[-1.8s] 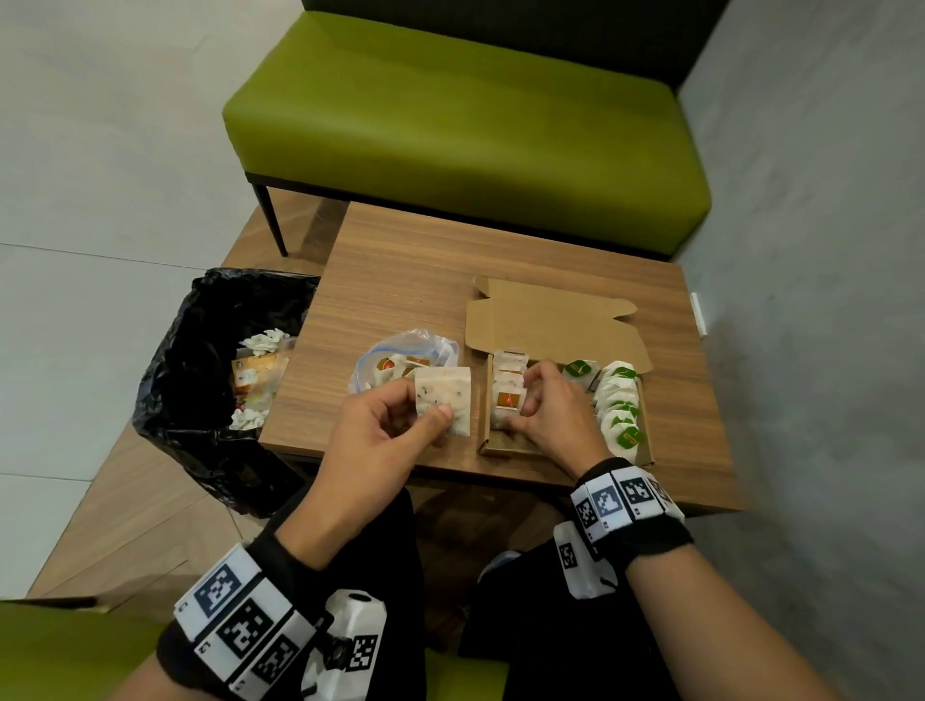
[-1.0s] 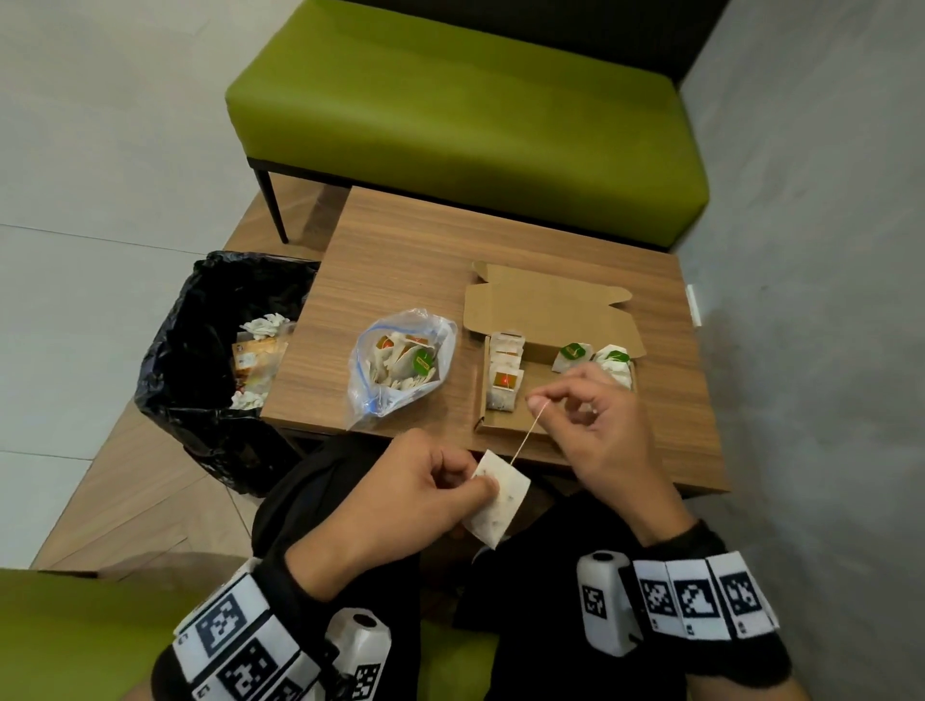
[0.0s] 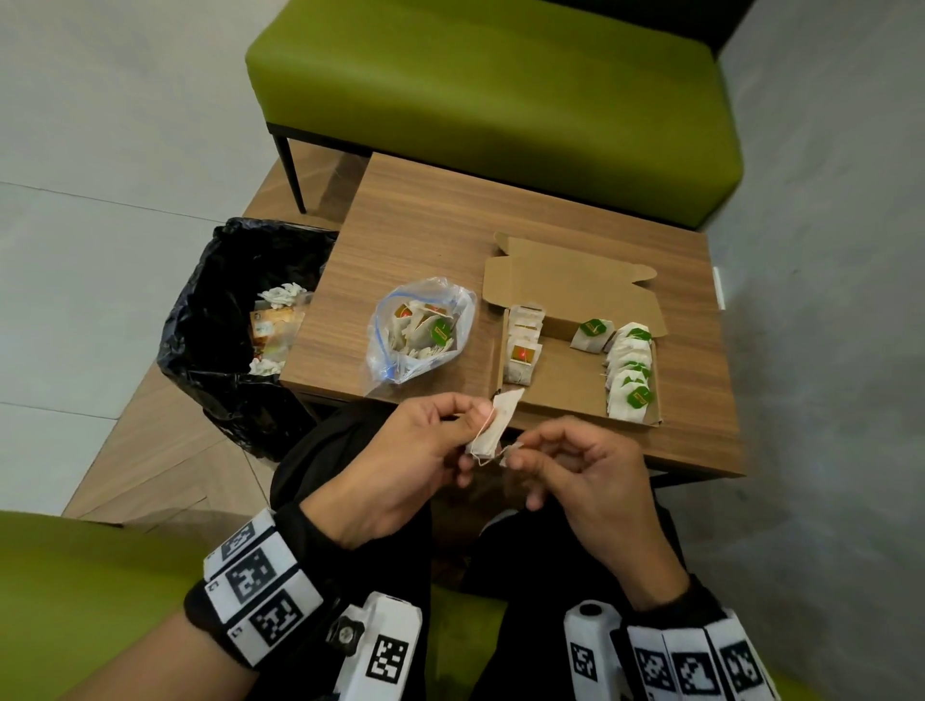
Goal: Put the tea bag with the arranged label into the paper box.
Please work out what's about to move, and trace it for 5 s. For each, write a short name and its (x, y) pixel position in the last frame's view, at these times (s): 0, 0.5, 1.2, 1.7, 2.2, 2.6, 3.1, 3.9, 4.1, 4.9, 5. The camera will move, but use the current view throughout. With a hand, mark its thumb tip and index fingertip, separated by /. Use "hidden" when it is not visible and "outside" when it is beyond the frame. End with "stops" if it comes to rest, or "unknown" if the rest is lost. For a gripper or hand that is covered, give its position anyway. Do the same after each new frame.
speckled tea bag with orange label: (494, 425) (496, 444) (546, 407) (546, 384) (524, 374) (522, 376) (520, 378) stops
left hand: (492, 414)/(501, 418) (503, 444)/(512, 454) (534, 416)/(548, 411) (530, 388)/(540, 379) (526, 419)/(518, 380) (525, 418)/(520, 381) (523, 419)/(520, 389) (510, 383)/(517, 356) (433, 326)/(437, 314) (440, 325)/(429, 324) (454, 332)/(435, 333)
right hand: (510, 458)/(515, 447) (507, 448)/(518, 407) (539, 422)/(552, 406) (545, 393)/(553, 386) (529, 374)/(535, 375) (520, 380)/(534, 371) (516, 380)/(539, 372) (534, 362)/(547, 367) (522, 335)/(523, 333) (463, 328)/(464, 311) (462, 329)/(465, 295)

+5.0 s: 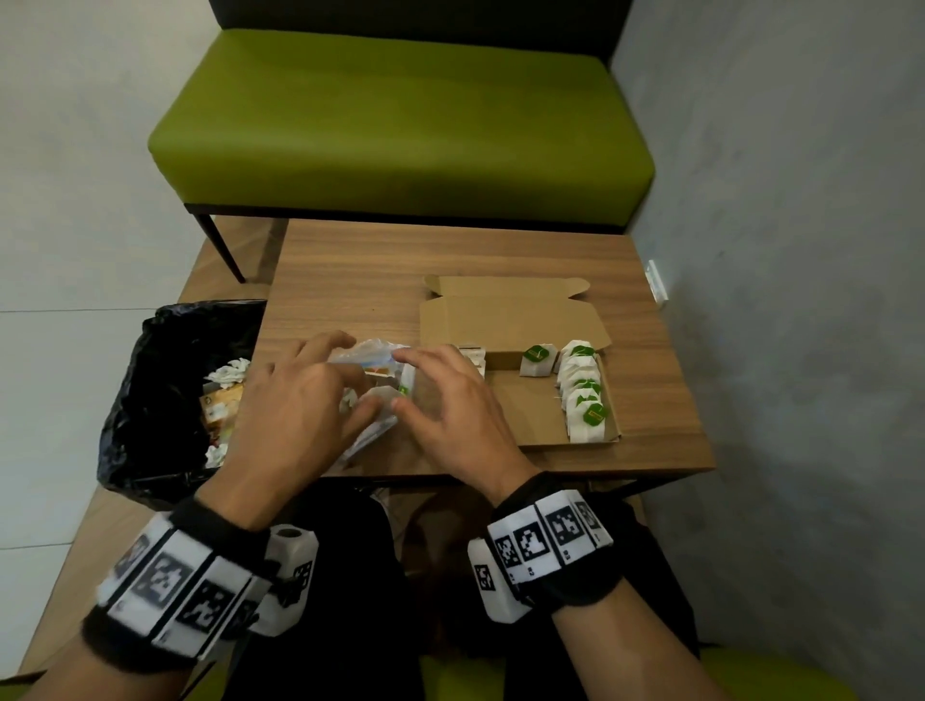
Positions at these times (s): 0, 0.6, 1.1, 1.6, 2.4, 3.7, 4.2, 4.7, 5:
white tea bag with green label: (376, 400) (480, 424) (509, 466) (518, 500) (494, 482) (513, 516) (513, 519) (543, 406) (546, 371)
left hand: (385, 399)/(368, 402) (472, 423)/(482, 423) (503, 452)/(509, 480) (513, 481)/(507, 530) (490, 467)/(486, 507) (506, 494)/(507, 534) (519, 509)/(522, 510) (534, 467)/(516, 418) (524, 482)/(517, 441)
right hand: (392, 395)/(390, 358) (495, 437)/(484, 431) (476, 546)/(468, 537) (514, 503)/(508, 486) (489, 528)/(473, 526) (517, 484)/(508, 478) (515, 511)/(511, 478) (552, 402)/(545, 398) (551, 362)/(546, 360)

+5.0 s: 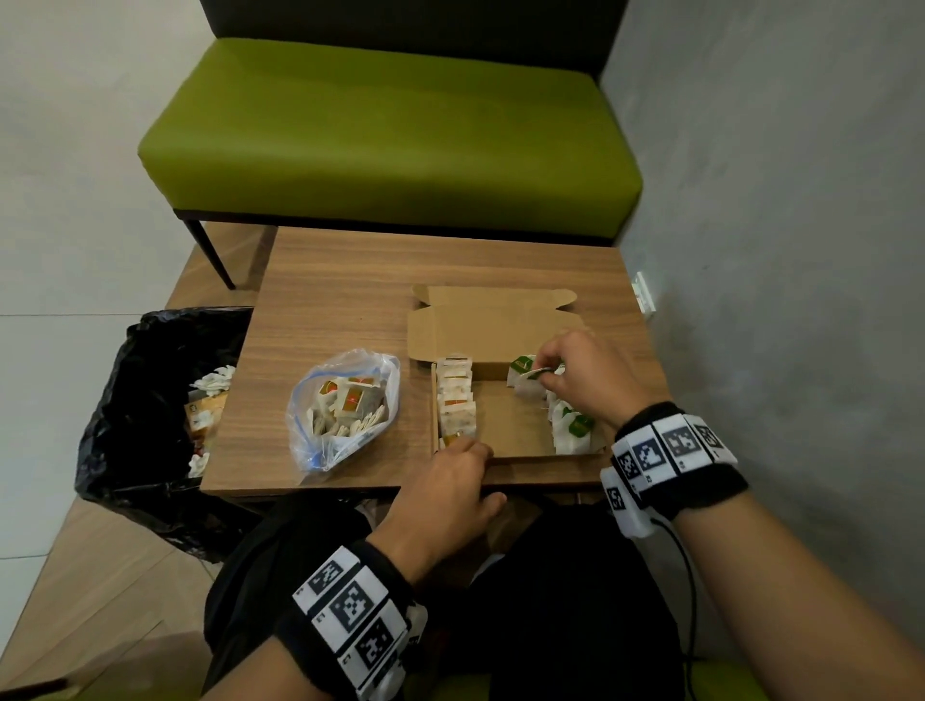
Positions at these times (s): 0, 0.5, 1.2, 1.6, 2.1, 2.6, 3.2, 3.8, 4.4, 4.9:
white tea bag with green label: (530, 380) (517, 378) (511, 372) (511, 371) (517, 373) stops
tea bag with orange label: hidden hidden hidden hidden hidden hidden hidden (343, 401) (408, 409) (427, 412)
left hand: (507, 492)/(501, 450) (501, 488)/(495, 453) (503, 490)/(495, 457) (499, 487)/(493, 456) (363, 389)/(358, 376) (335, 430)/(335, 372) (347, 442)/(342, 376) (355, 435)/(341, 372) (408, 412)/(415, 412) (424, 416)/(435, 415)
right hand: (536, 372)/(531, 369) (537, 362)/(529, 357) (494, 375)/(525, 332) (500, 378)/(533, 328) (449, 367)/(460, 347) (352, 385)/(357, 374) (355, 401)/(346, 388) (354, 386)/(355, 383) (420, 419)/(420, 401) (456, 442)/(442, 402)

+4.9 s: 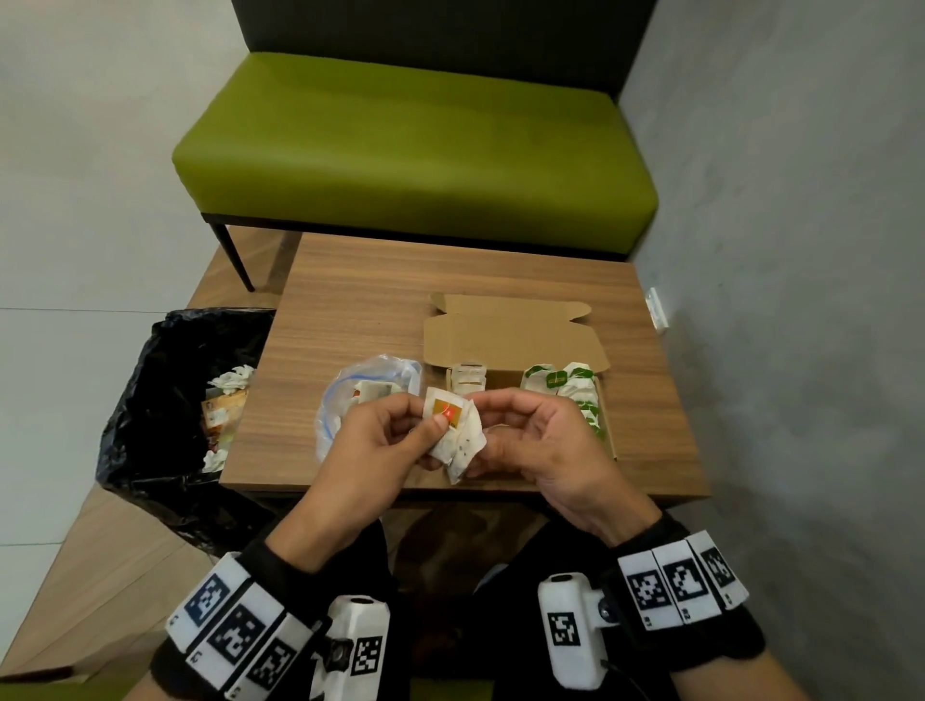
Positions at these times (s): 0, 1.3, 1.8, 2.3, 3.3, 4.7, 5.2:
tea bag with orange label: (464, 449) (502, 383) stops
tea bag with orange label: (447, 416) (437, 421) (442, 427) (458, 422) (472, 438) stops
left hand: (443, 420)/(454, 419) (433, 416)/(441, 420) (438, 422)/(446, 422) (455, 421)/(462, 420) (469, 474)/(470, 441) (467, 477)/(465, 435) (386, 402)/(387, 395)
right hand: (474, 446)/(462, 407) (501, 385)/(511, 378) (526, 351)/(520, 356) (474, 382)/(472, 371) (468, 427)/(465, 417) (493, 441)/(494, 433) (492, 414)/(485, 397)

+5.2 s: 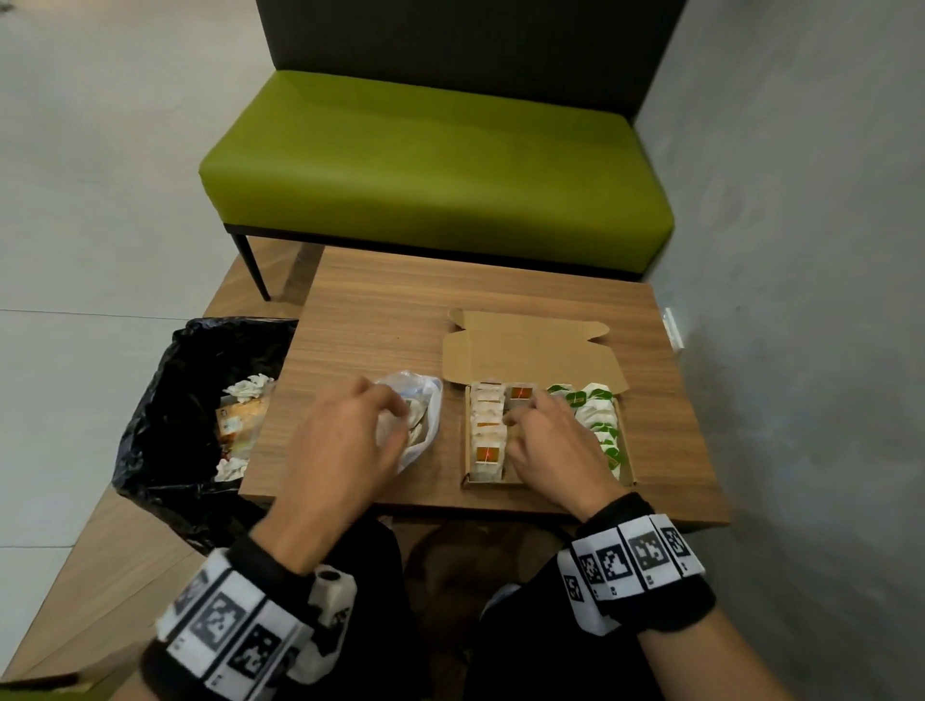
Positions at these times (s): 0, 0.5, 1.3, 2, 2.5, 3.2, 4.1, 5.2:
speckled tea bag with orange label: hidden hidden (380, 431) (481, 452) (574, 527) (472, 630) (477, 596) (496, 544)
left hand: (409, 420)/(409, 412) (370, 435)/(364, 404) (381, 445)/(370, 400) (471, 446)/(477, 433) (531, 479)/(535, 497) (464, 568)/(478, 541) (477, 527)/(475, 491) (482, 521)/(497, 523)
right hand: (511, 433)/(503, 415) (419, 427)/(410, 409) (414, 429)/(413, 425) (492, 456)/(492, 441) (490, 549)/(487, 504) (552, 518)/(551, 519) (491, 566)/(485, 558) (491, 494)/(512, 491)

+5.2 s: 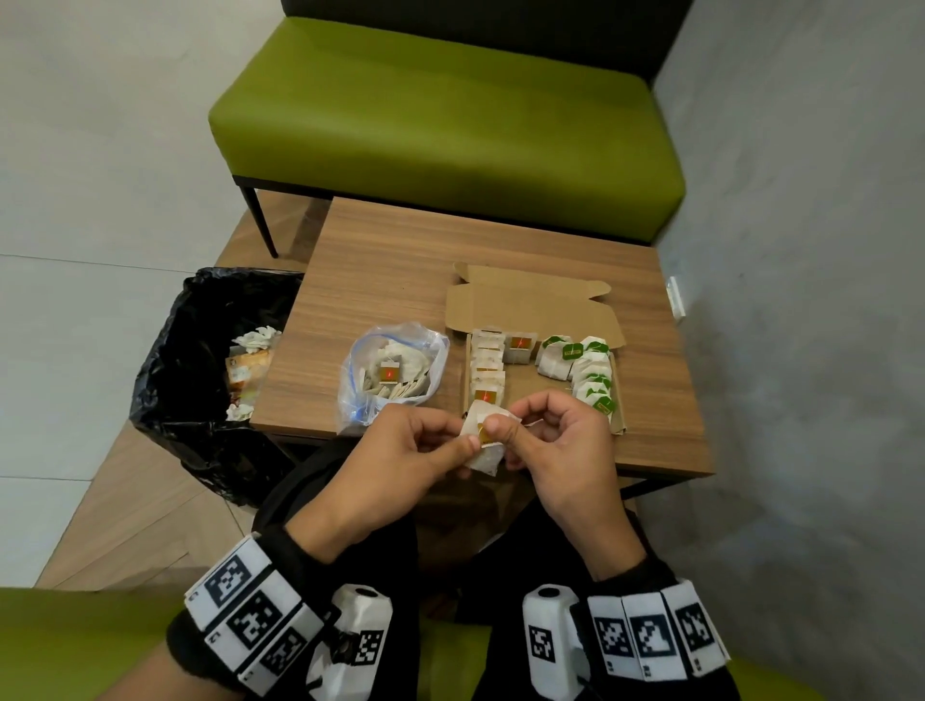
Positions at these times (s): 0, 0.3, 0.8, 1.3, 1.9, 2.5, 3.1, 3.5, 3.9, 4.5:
speckled tea bag with orange label: (487, 435) (477, 414) (511, 373) (521, 347) (513, 345) stops
tea bag with orange label: (389, 371) (389, 371) (389, 371) (389, 371) (389, 371) (389, 371) (387, 354) (453, 351) (483, 397) (542, 355)
left hand: (477, 441)/(491, 443) (471, 422)/(479, 411) (482, 405)/(486, 389) (496, 449)/(492, 400) (481, 423)/(485, 399) (372, 373)/(371, 339) (363, 378)/(361, 337) (445, 365)/(448, 354) (480, 399)/(480, 409) (502, 427)/(499, 397)
right hand: (487, 418)/(507, 417) (485, 410)/(498, 401) (521, 381)/(526, 373) (526, 353)/(533, 357) (535, 354)/(537, 360) (389, 367)/(376, 349) (388, 361)/(394, 352) (457, 362)/(459, 350) (489, 419)/(487, 403) (538, 366)/(542, 368)

